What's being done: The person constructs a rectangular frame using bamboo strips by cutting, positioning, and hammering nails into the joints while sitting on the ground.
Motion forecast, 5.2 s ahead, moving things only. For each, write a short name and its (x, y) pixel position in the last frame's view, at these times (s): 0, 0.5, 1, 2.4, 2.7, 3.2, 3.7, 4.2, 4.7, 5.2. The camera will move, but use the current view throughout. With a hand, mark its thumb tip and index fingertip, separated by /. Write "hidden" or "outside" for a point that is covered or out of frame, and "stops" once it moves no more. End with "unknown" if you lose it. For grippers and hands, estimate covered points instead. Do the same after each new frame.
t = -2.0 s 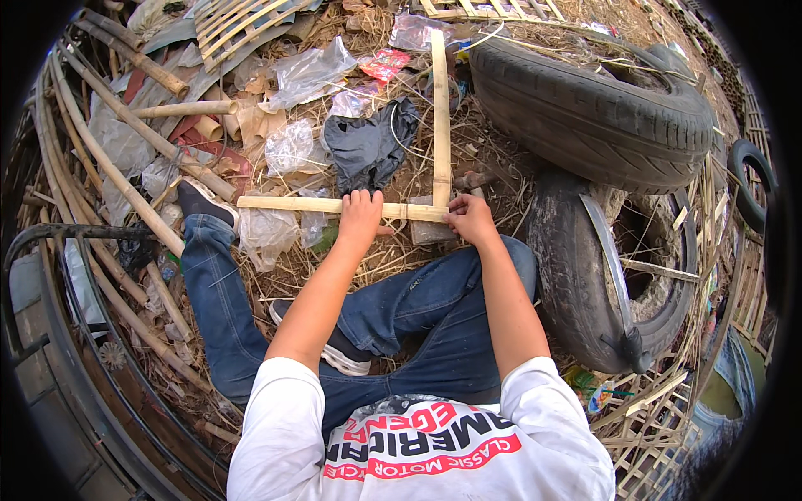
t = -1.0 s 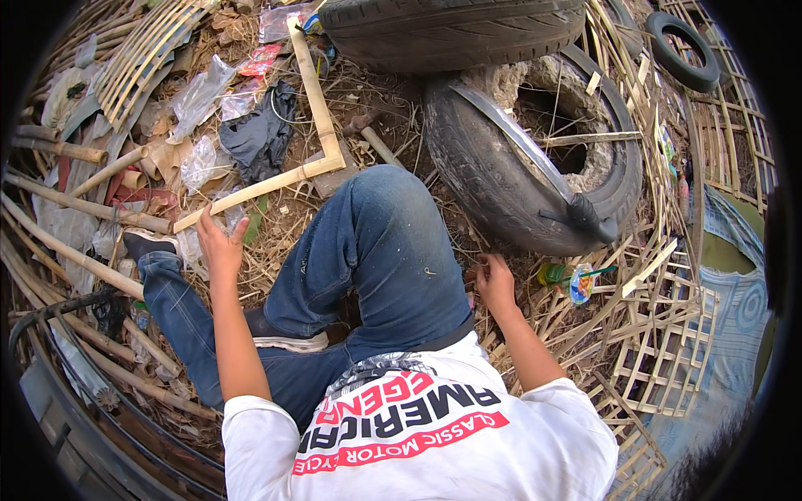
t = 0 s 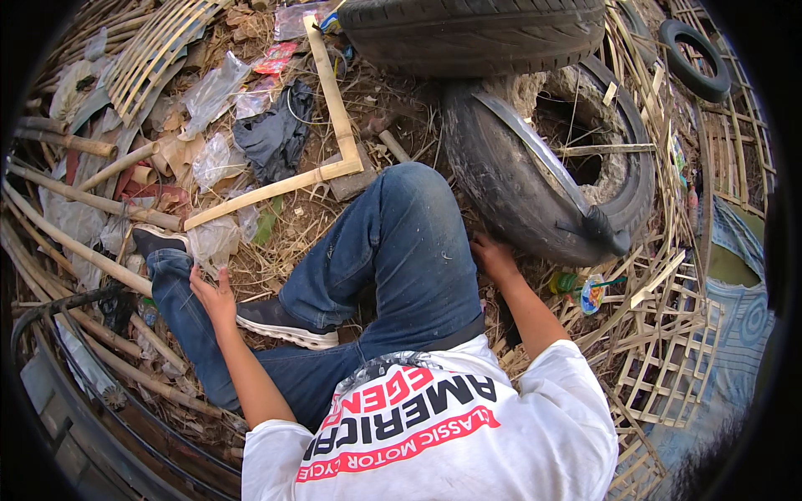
bamboo strip: (332, 93) (332, 93) (332, 93) (332, 93) (332, 93) (332, 93) (318, 96) (316, 90) (310, 85) (316, 84)
small metal nail: hidden hidden (391, 189) (376, 161) hidden hidden hidden hidden hidden hidden
left hand: (223, 265)/(195, 264) (236, 250)/(205, 247) (366, 201)/(358, 183) (350, 187)/(336, 156) (360, 186)/(337, 149) (356, 210)/(337, 153) (339, 190)/(329, 138) (348, 184)/(316, 146) (343, 155)/(308, 154) (347, 154)/(308, 154)
right hand: (480, 254)/(470, 244) (491, 273)/(490, 270) (391, 201)/(389, 199) (363, 161)/(361, 156) (369, 156)/(368, 151) (368, 150)/(365, 146) (341, 124)/(339, 121) (342, 116)/(341, 112) (343, 121)/(340, 119) (334, 103)/(331, 99)

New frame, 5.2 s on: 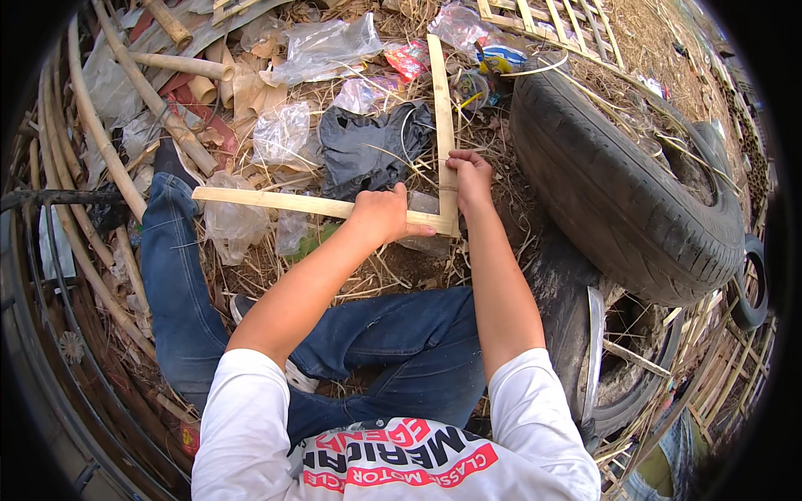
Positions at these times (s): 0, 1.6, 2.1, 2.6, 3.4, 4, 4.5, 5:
bamboo strip: (445, 129) (461, 118) (469, 120) (464, 126) stops
small metal nail: hidden hidden hidden hidden (457, 231) (452, 232) (440, 226) hidden
left hand: (432, 235)/(391, 200) (423, 235)/(388, 198) (424, 237)/(388, 202) (423, 233)/(387, 199) (421, 238)/(386, 195) (421, 239)/(414, 192) (435, 230)/(433, 221) (439, 231)/(430, 226)
right hand: (449, 160)/(448, 154) (451, 158)/(451, 155) (458, 157)/(454, 155) (472, 163)/(471, 158) (450, 225)/(451, 213) (447, 229)/(447, 218) (445, 228)/(447, 222) (470, 245)/(476, 231)

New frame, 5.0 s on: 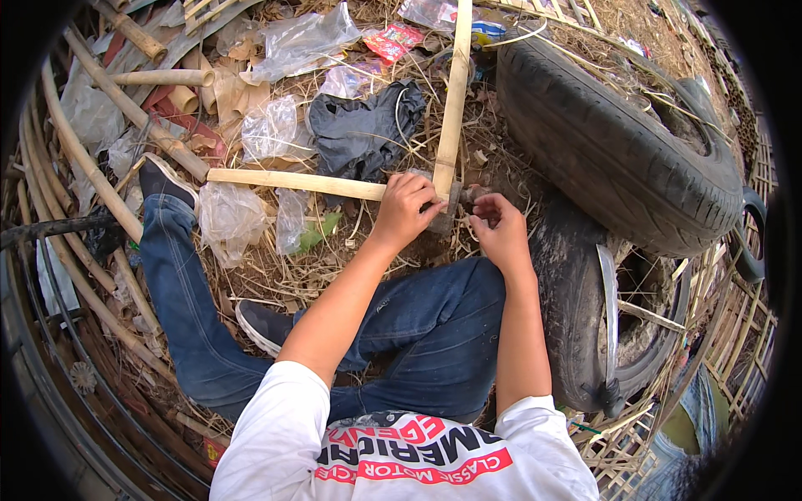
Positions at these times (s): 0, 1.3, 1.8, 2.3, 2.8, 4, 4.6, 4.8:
hammer with pale wooden handle: (479, 197) (508, 212) (475, 271) (457, 264) (463, 264) (463, 262) stops
right hand: (474, 216)/(479, 203) (492, 219)/(503, 213) (452, 255)/(457, 265) (438, 244)/(443, 253) (447, 242)/(450, 250) stops

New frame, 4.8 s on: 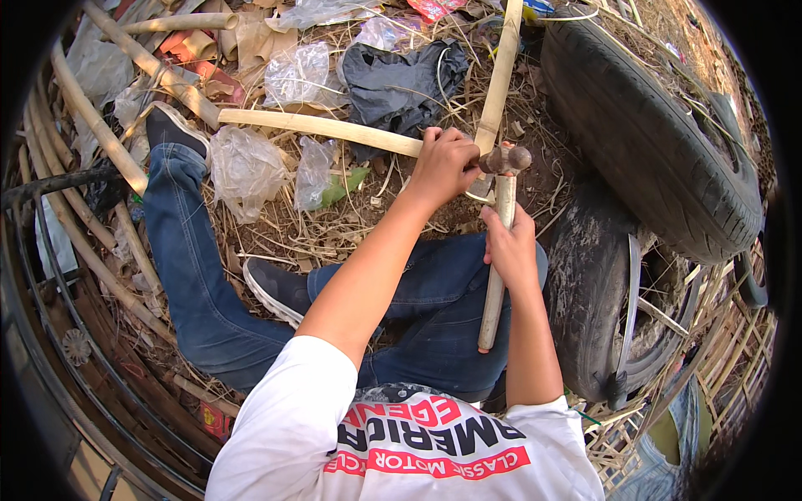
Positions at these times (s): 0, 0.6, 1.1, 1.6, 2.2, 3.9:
bamboo strip: (352, 132) (352, 133) (359, 137) (355, 138) (351, 113) (351, 125)
left hand: (481, 173)/(470, 169) (476, 171)/(470, 166) (483, 183)/(478, 145) (455, 206)/(456, 136) (426, 194)/(462, 138) (430, 161)/(460, 139)

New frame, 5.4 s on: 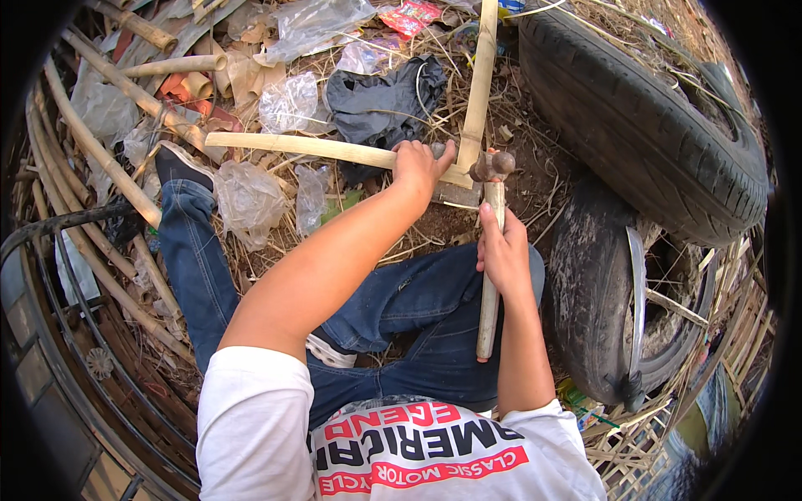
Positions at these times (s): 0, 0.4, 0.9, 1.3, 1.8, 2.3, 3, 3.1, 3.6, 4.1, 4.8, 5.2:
hammer with pale wooden handle: (494, 235) (491, 234) (495, 231) (499, 228) (490, 233) (495, 231) (498, 240) (508, 248) (567, 336) (536, 287) (506, 237) (501, 228)
left hand: (421, 173)/(449, 141) (422, 178)/(451, 140) (425, 179)/(455, 143) (422, 182)/(454, 142) (422, 178)/(454, 140) (419, 189)/(452, 141) (422, 178)/(452, 140) (419, 180)/(448, 143) (413, 194)/(454, 131) (398, 155)/(408, 148) stops
right hand: (485, 203)/(477, 220) (483, 199)/(476, 217) (485, 196)/(480, 216) (489, 196)/(481, 215) (480, 201)/(476, 218) (490, 202)/(481, 225) (482, 211)/(482, 226) (485, 228)/(490, 239) (554, 320)/(554, 326) (514, 270)/(518, 271) (484, 214)/(487, 219) (477, 209)/(482, 215)

